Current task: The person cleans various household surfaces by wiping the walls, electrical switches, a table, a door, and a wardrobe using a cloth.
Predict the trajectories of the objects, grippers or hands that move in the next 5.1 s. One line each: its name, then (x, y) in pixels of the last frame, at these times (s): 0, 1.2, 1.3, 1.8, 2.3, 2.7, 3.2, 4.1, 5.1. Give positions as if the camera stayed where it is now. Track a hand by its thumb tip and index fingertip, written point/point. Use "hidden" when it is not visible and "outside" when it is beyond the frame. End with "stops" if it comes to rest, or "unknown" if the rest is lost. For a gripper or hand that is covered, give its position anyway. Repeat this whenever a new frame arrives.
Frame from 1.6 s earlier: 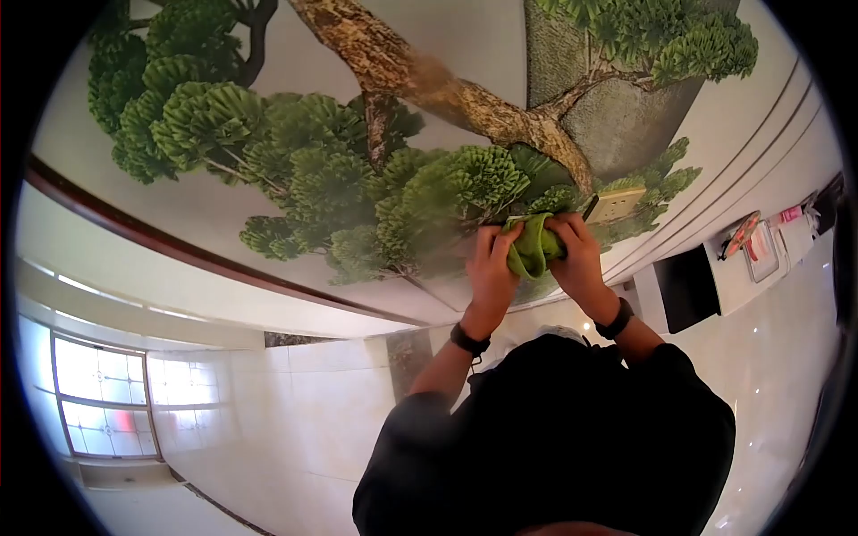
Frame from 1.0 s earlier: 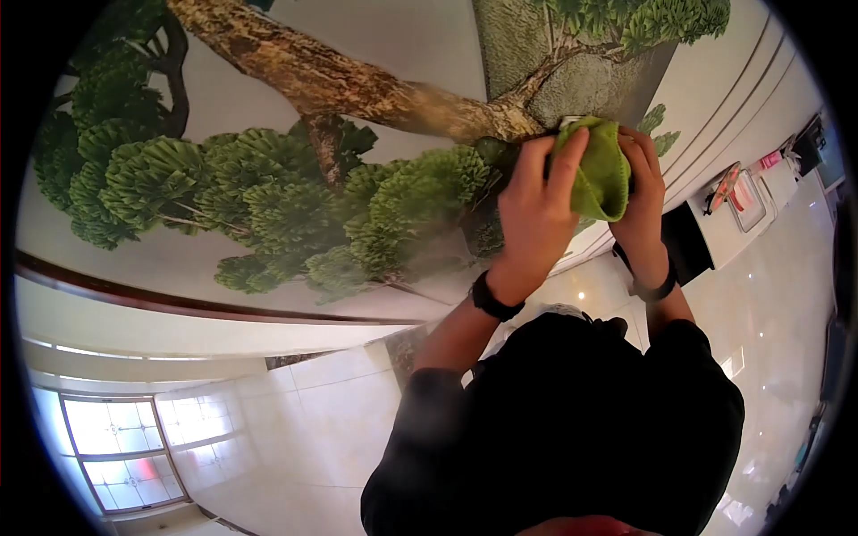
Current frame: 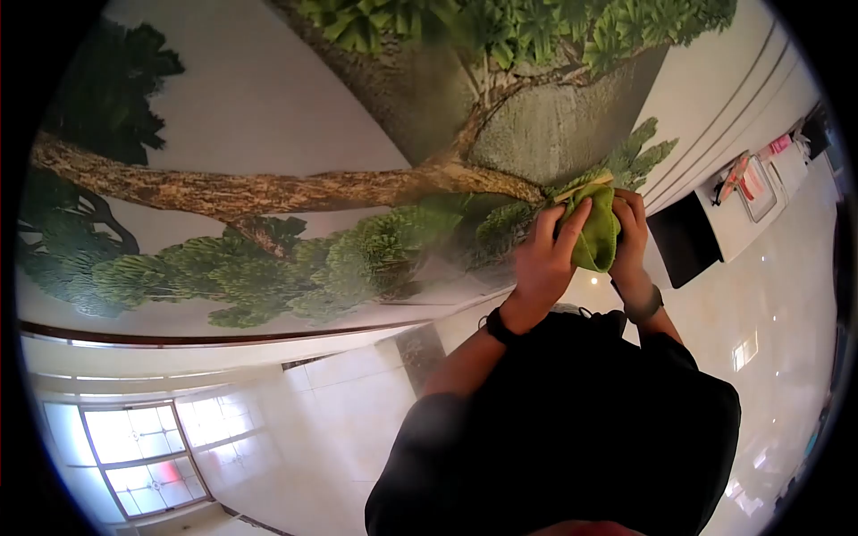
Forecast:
green cleaning cloth: (591, 225) (462, 286) (422, 297) (382, 303) (294, 330) (394, 307) (263, 323) (338, 318) (278, 354)
left hand: (568, 238)/(586, 202) (455, 295)/(443, 275) (420, 303)/(401, 287) (368, 310)/(347, 294) (298, 332)/(262, 320) (389, 314)/(368, 295) (271, 330)/(215, 324) (326, 326)/(302, 310) (276, 358)/(253, 351)
right hand: (590, 223)/(603, 197) (485, 281)/(469, 269) (448, 294)/(425, 281) (404, 294)/(390, 279) (314, 321)/(294, 308) (398, 300)/(396, 284) (287, 305)/(250, 296) (355, 306)/(342, 291) (300, 361)/(276, 338)

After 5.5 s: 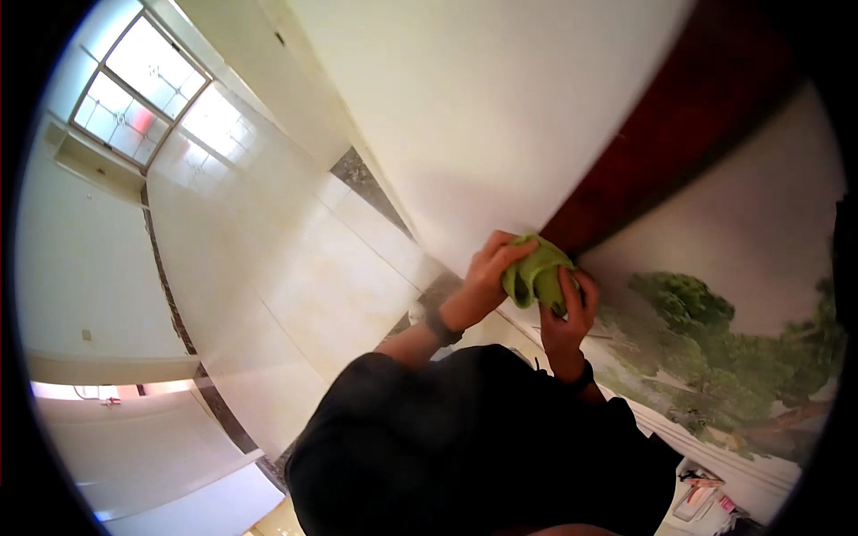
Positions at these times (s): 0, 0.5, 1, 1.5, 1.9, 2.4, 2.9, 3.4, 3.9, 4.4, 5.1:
green cleaning cloth: (536, 272) (439, 203) (425, 154) (396, 180) (318, 102) (329, 126) (325, 116) (338, 132) (332, 121) (266, 51) (232, 22)
left hand: (526, 267)/(536, 242) (430, 202)/(431, 175) (415, 149)/(407, 114) (389, 179)/(389, 154) (315, 111)/(304, 84) (325, 133)/(315, 108) (314, 115)/(308, 91) (310, 113)/(315, 103) (326, 116)/(334, 106) (261, 58)/(261, 45) (229, 28)/(225, 21)
right hand: (543, 295)/(561, 270) (444, 230)/(453, 196) (435, 183)/(451, 148) (405, 199)/(411, 168) (330, 118)/(315, 85) (344, 141)/(333, 111) (344, 128)/(342, 102) (355, 147)/(362, 135) (333, 131)/(340, 117) (272, 56)/(269, 44) (236, 23)/(233, 14)

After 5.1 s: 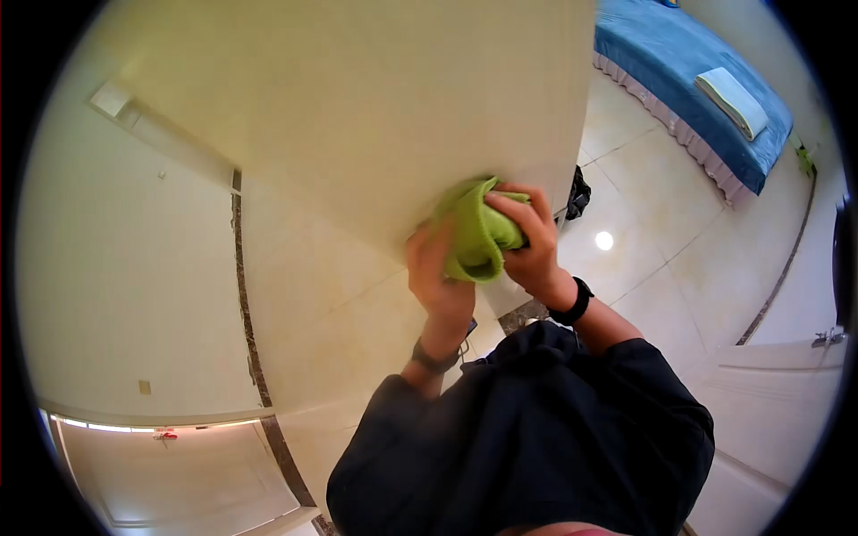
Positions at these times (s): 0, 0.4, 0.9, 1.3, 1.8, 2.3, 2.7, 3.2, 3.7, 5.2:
green cleaning cloth: (477, 230) (572, 203) (572, 176) (571, 188) (589, 190) (582, 205) (493, 252) (507, 220) (544, 445) hidden
left hand: (460, 241)/(448, 213) (556, 220)/(563, 184) (564, 186)/(553, 147) (561, 199)/(554, 163) (582, 206)/(581, 169) (576, 222)/(578, 191) (490, 256)/(472, 241) (498, 232)/(497, 200) (553, 495)/(553, 465) unknown
right hand: (488, 228)/(488, 194) (565, 207)/(576, 175) (565, 180)/(576, 139) (569, 191)/(574, 154) (578, 191)/(585, 159) (572, 207)/(578, 182) (505, 250)/(500, 233) (492, 221)/(509, 195) (544, 374)/(570, 359) outside

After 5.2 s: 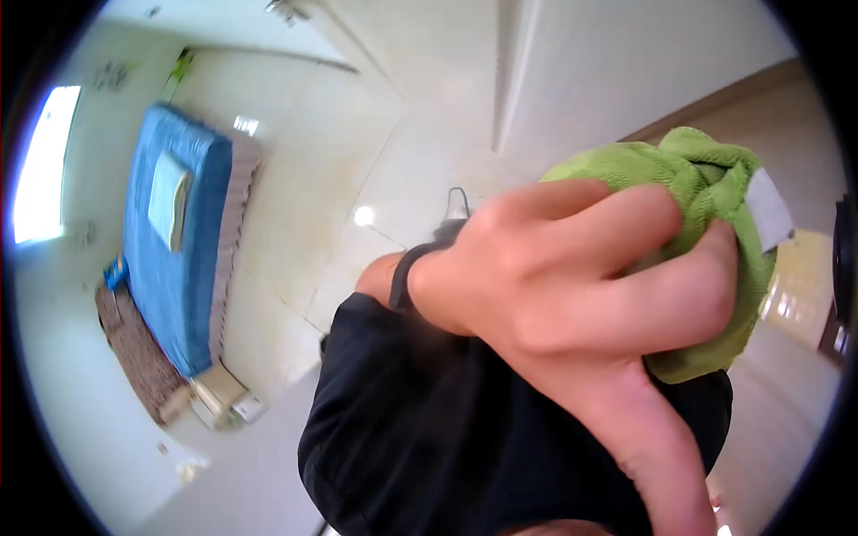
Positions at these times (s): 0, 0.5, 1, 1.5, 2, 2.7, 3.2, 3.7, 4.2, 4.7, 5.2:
green cleaning cloth: (690, 201) (715, 159) (788, 186) (723, 180) (799, 251) (716, 163) (740, 139) (666, 160) (684, 144) (531, 37) outside
left hand: (751, 271)/(729, 270) (679, 153)/(745, 124) (763, 179)/(799, 164) (702, 173)/(737, 157) (793, 229)/(818, 229) (691, 151)/(726, 138) (722, 138)/(742, 103) (641, 163)/(651, 141) (659, 147)/(698, 108) (508, 46)/(522, 11) outside
right hand: (672, 228)/(692, 215) (673, 175)/(698, 172) (775, 170)/(793, 179) (714, 176)/(732, 173) (769, 221)/(783, 226) (709, 181)/(731, 160) (728, 160)/(756, 134) (666, 183)/(681, 153) (673, 181)/(691, 143) (538, 64)/(540, 32) outside

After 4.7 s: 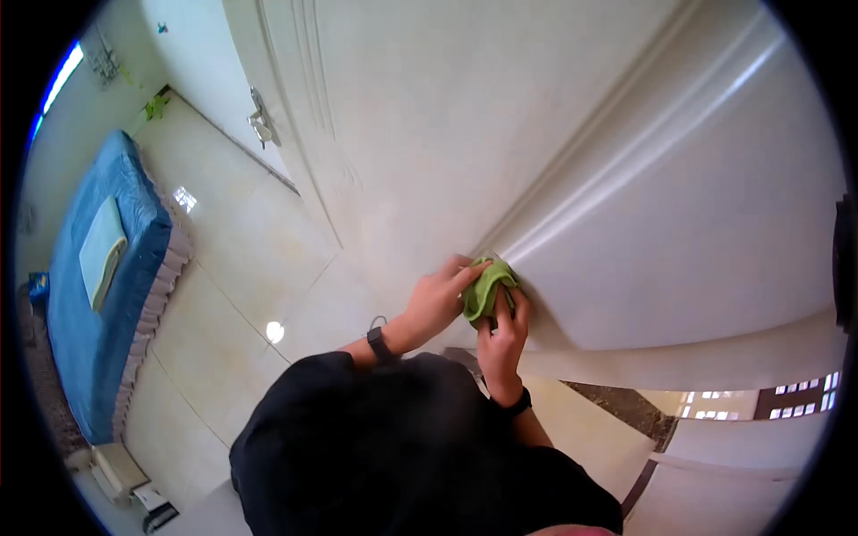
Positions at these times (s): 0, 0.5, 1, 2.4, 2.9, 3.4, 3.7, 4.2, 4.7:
green cleaning cloth: (488, 289) (538, 263) (537, 338) (458, 241) (520, 251) (474, 279) (443, 267) (340, 188) (270, 124)
left hand: (467, 294)/(488, 266) (517, 257)/(544, 221) (511, 327)/(543, 310) (437, 238)/(461, 205) (495, 241)/(522, 211) (456, 268)/(473, 255) (430, 257)/(444, 241) (328, 181)/(341, 161) (261, 126)/(267, 107)
right hand: (487, 310)/(497, 285) (522, 285)/(553, 260) (530, 338)/(553, 329) (462, 258)/(478, 231) (514, 258)/(542, 241) (470, 285)/(494, 268) (445, 273)/(461, 257) (344, 202)/(355, 180) (267, 142)/(278, 116)

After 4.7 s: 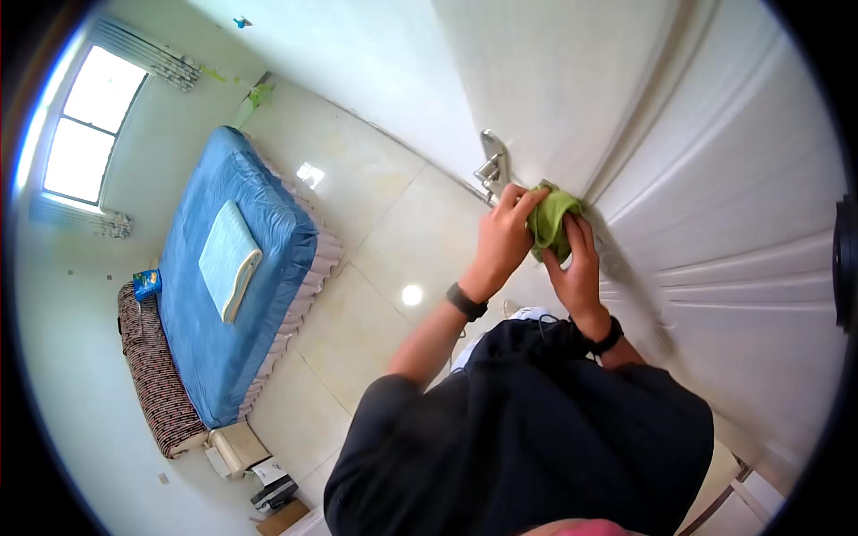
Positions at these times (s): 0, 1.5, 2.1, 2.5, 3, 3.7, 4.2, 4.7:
green cleaning cloth: (552, 221) (582, 165) (600, 210) (618, 205) (591, 250) (594, 264) (603, 286) (687, 404)
left hand: (531, 217)/(544, 193) (560, 186)/(571, 142) (571, 208)/(580, 187) (603, 204)/(606, 175) (577, 246)/(582, 234) (571, 264)/(581, 248) (589, 286)/(597, 276) (674, 398)/(683, 391)
right hand: (547, 248)/(566, 212) (591, 190)/(601, 145) (606, 231)/(614, 196) (620, 228)/(634, 195) (601, 267)/(602, 242) (596, 274)/(603, 257) (611, 305)/(616, 287) (687, 403)/(701, 400)

